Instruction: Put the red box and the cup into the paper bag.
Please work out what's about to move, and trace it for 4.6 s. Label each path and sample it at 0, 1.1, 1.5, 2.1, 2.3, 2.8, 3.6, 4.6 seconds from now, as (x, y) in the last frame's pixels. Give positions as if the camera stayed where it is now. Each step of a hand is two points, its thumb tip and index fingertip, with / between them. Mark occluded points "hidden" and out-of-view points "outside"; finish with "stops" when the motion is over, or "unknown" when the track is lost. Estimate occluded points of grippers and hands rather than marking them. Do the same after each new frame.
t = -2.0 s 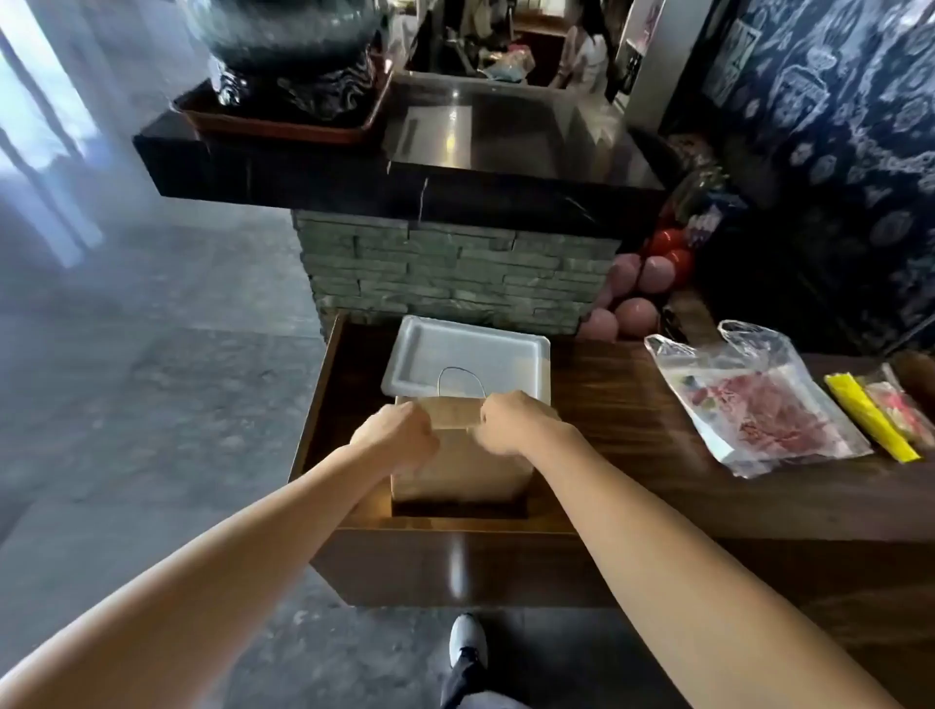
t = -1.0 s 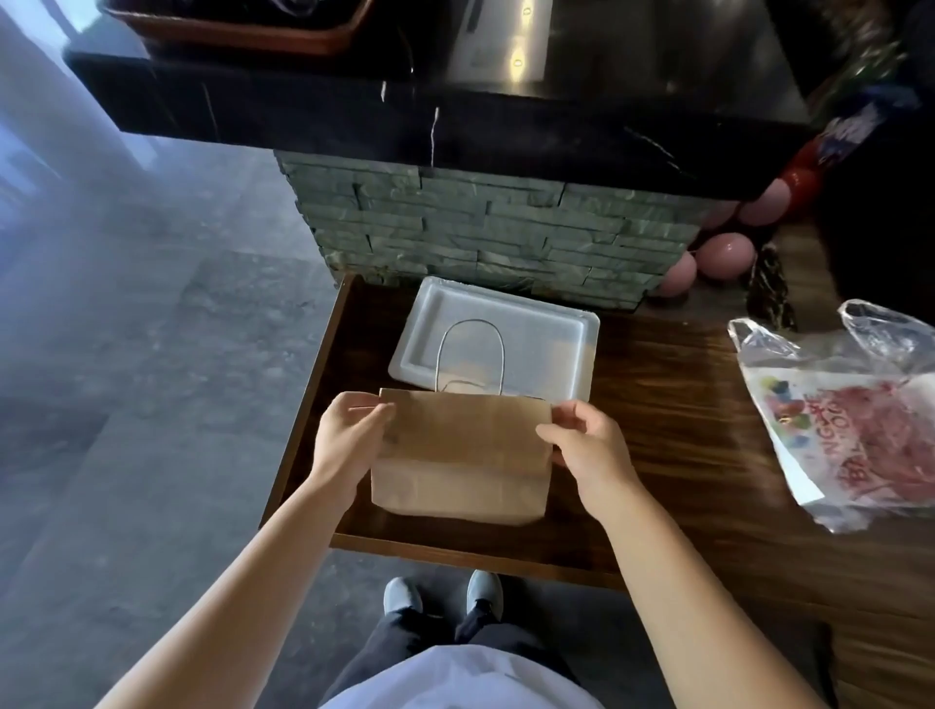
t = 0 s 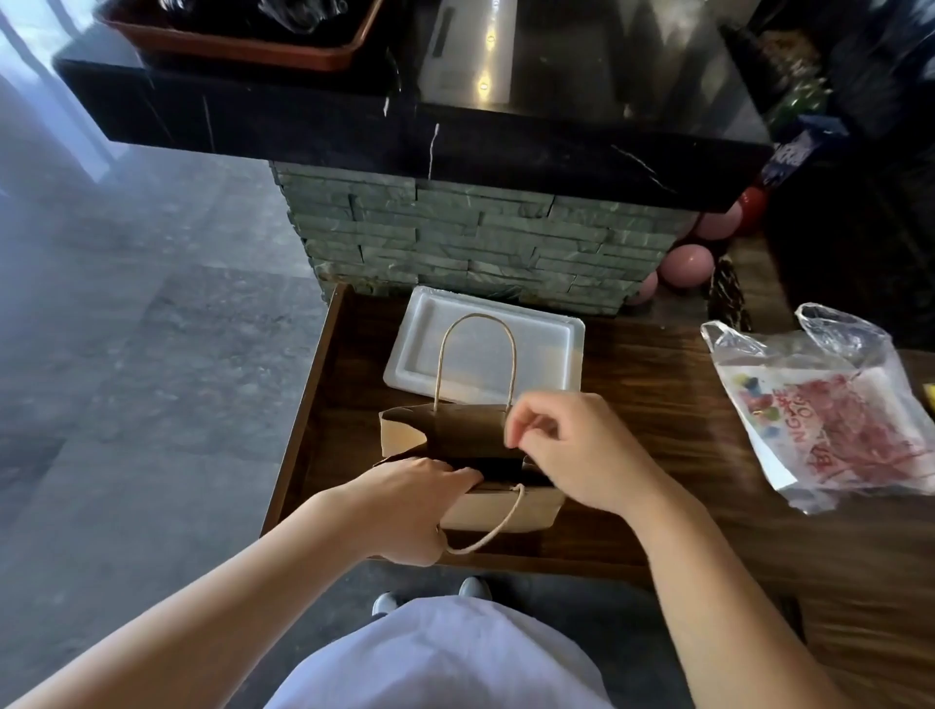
red box: hidden (436, 467) (436, 467) (414, 459) (417, 459) (427, 460) (448, 464) (429, 498)
left hand: (435, 528)/(481, 471) (413, 462)/(418, 412) (388, 471)/(407, 412) (368, 458)/(402, 428) (373, 481)/(407, 427) (365, 485)/(397, 439) (378, 483)/(400, 450) (383, 494)/(399, 454)
right hand: (524, 428)/(507, 446) (497, 507)/(455, 414) (489, 505)/(474, 482) (431, 491)/(424, 459) (422, 502)/(409, 465) (431, 504)/(432, 497) (482, 427)/(476, 441) (444, 466)/(424, 462)

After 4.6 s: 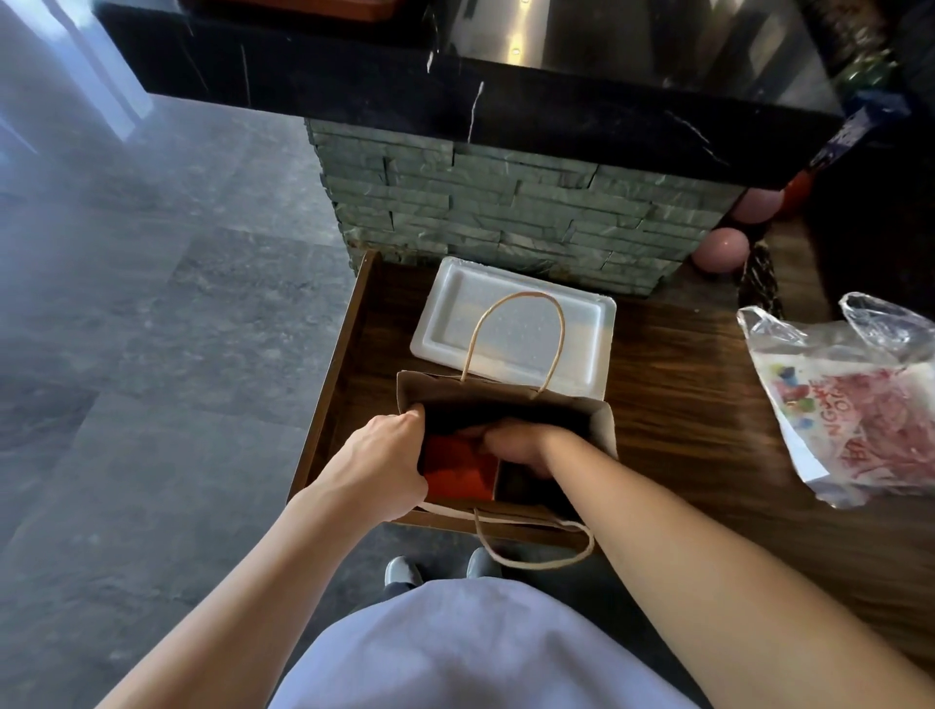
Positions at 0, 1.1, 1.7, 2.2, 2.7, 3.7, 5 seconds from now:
brown paper cup: (447, 468) (447, 468) (447, 468) hidden hidden (519, 459) (540, 467)
left hand: (414, 459)/(430, 422) (411, 456)/(430, 407) (406, 456)/(435, 403) (415, 455)/(434, 396) (412, 457)/(430, 424) (403, 457)/(425, 438) (409, 461)/(429, 435)
right hand: (471, 437)/(451, 431) (429, 423)/(442, 422) (459, 457)/(459, 444) (443, 438)/(462, 431) (486, 405)/(481, 411) (558, 449)/(543, 443) (548, 454)/(547, 459)

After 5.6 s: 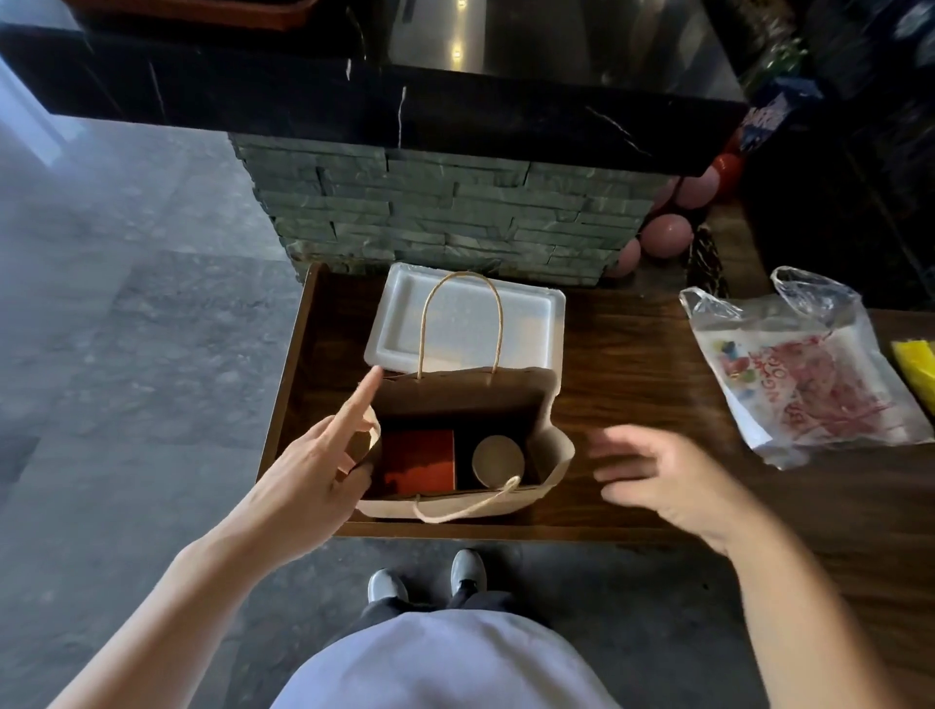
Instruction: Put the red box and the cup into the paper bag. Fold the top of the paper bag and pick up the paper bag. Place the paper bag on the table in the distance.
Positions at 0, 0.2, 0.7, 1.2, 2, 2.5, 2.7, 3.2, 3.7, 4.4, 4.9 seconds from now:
brown paper bag: (462, 444) (462, 444) (456, 455) (457, 454) (454, 471) (456, 465) (455, 467) (458, 465) (463, 467) outside hidden
left hand: (373, 462)/(375, 369) (380, 483)/(362, 400) (373, 459)/(381, 459) (378, 461)/(366, 426) (384, 456)/(378, 415) (392, 464)/(401, 453) (430, 472)/(432, 461) (386, 469)/(391, 455) (392, 466)/(399, 438) outside unknown
right hand: (605, 496)/(588, 437) (556, 520)/(549, 461) (518, 475)/(522, 460) (514, 475)/(541, 397) (516, 456)/(535, 412) (515, 484)/(515, 462) (469, 472)/(460, 461) (524, 474)/(518, 461) (510, 476)/(508, 440) (71, 637)/(39, 606) unknown

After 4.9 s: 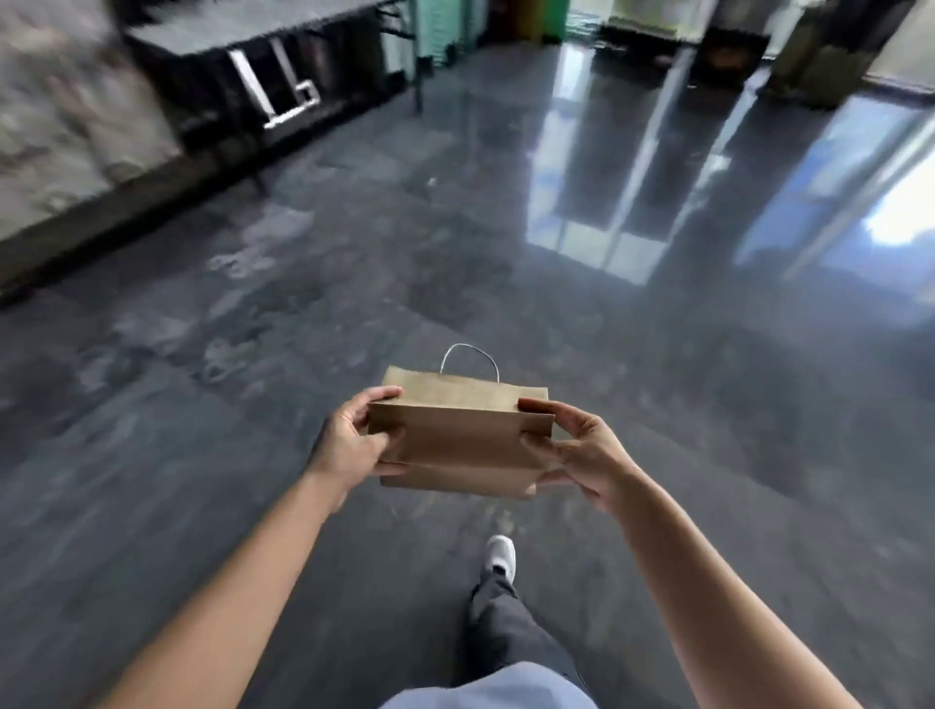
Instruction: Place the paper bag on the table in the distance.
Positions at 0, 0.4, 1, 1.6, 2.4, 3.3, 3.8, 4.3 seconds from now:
brown paper bag: (460, 433) (370, 262) (315, 112) (285, 11) outside outside outside outside
left hand: (398, 433)/(403, 390) (319, 262)/(314, 231) (273, 104)/(272, 91) (254, 4)/(254, 2) outside outside outside outside
right hand: (522, 438)/(518, 403) (415, 248)/(406, 234) (344, 92)/(336, 85) outside outside outside outside outside

